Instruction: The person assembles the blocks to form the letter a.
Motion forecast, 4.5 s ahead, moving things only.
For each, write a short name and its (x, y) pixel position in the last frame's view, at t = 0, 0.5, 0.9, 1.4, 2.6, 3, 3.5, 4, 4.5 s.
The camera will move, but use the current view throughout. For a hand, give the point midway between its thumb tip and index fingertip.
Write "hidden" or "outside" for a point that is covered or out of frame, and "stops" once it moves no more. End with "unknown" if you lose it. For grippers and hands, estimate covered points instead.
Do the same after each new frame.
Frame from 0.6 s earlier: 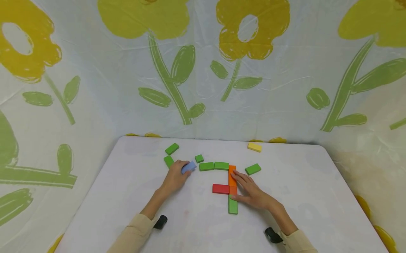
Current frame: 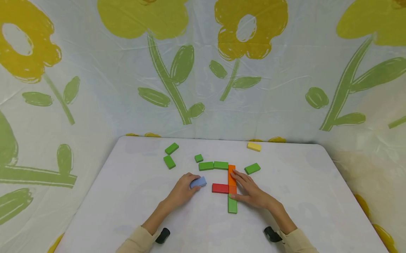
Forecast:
green rectangular block: (169, 162) (169, 162) (169, 162) (169, 162) (169, 162) (168, 159) (169, 159) (170, 163) (174, 171)
left hand: (201, 184) (204, 188) (205, 189) (207, 190) (185, 164) (173, 156) (170, 159) (173, 162) (176, 167)

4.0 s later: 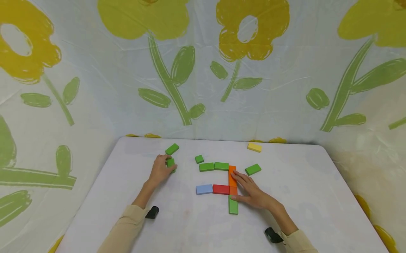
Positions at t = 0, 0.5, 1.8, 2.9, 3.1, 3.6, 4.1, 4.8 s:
green rectangular block: (171, 164) (174, 172) (189, 194) (191, 197) stops
left hand: (174, 163) (176, 168) (192, 190) (194, 194) (194, 194) (194, 190) (193, 186) (185, 165)

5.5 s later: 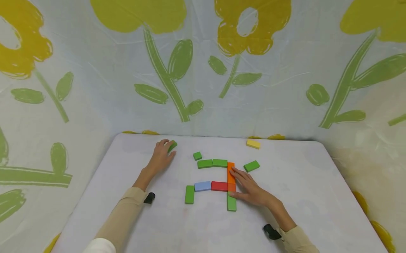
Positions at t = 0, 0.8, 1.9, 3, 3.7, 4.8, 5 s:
green rectangular block: (172, 146) (172, 147) (172, 163) (182, 192) (191, 209) (195, 216) (195, 217)
left hand: (175, 148) (171, 148) (175, 162) (184, 187) (194, 205) (197, 214) (196, 214)

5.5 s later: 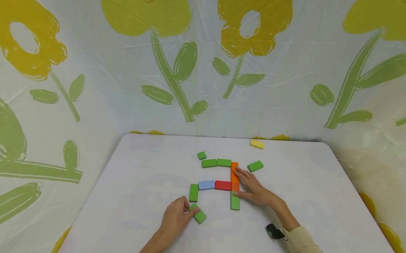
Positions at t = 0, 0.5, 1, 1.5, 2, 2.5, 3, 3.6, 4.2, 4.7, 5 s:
left hand: (195, 211) (195, 209) (196, 189) (197, 192) (196, 195) (196, 198) (196, 198) (199, 198) stops

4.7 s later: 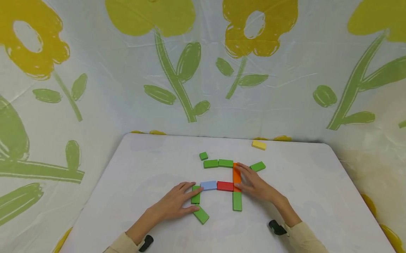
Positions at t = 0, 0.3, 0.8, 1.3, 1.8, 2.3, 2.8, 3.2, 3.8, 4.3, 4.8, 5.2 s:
green rectangular block: (258, 167) (258, 167) (255, 168) (258, 169) (260, 176) (254, 183) (237, 199) (227, 213) (221, 223) stops
right hand: (237, 177) (239, 173) (251, 169) (257, 170) (262, 176) (256, 185) (237, 199) (226, 214) (219, 224) (216, 224) (214, 222) (212, 202)

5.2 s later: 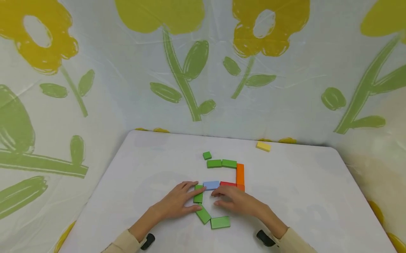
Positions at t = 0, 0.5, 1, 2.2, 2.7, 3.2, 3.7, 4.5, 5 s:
small green square block: (207, 155) (207, 155) (207, 155) (206, 155) (204, 156) (213, 155) (219, 161) (231, 185) (238, 201)
right hand: (214, 202) (216, 176) (213, 161) (205, 156) (204, 156) (212, 157) (218, 164) (230, 187) (237, 202)

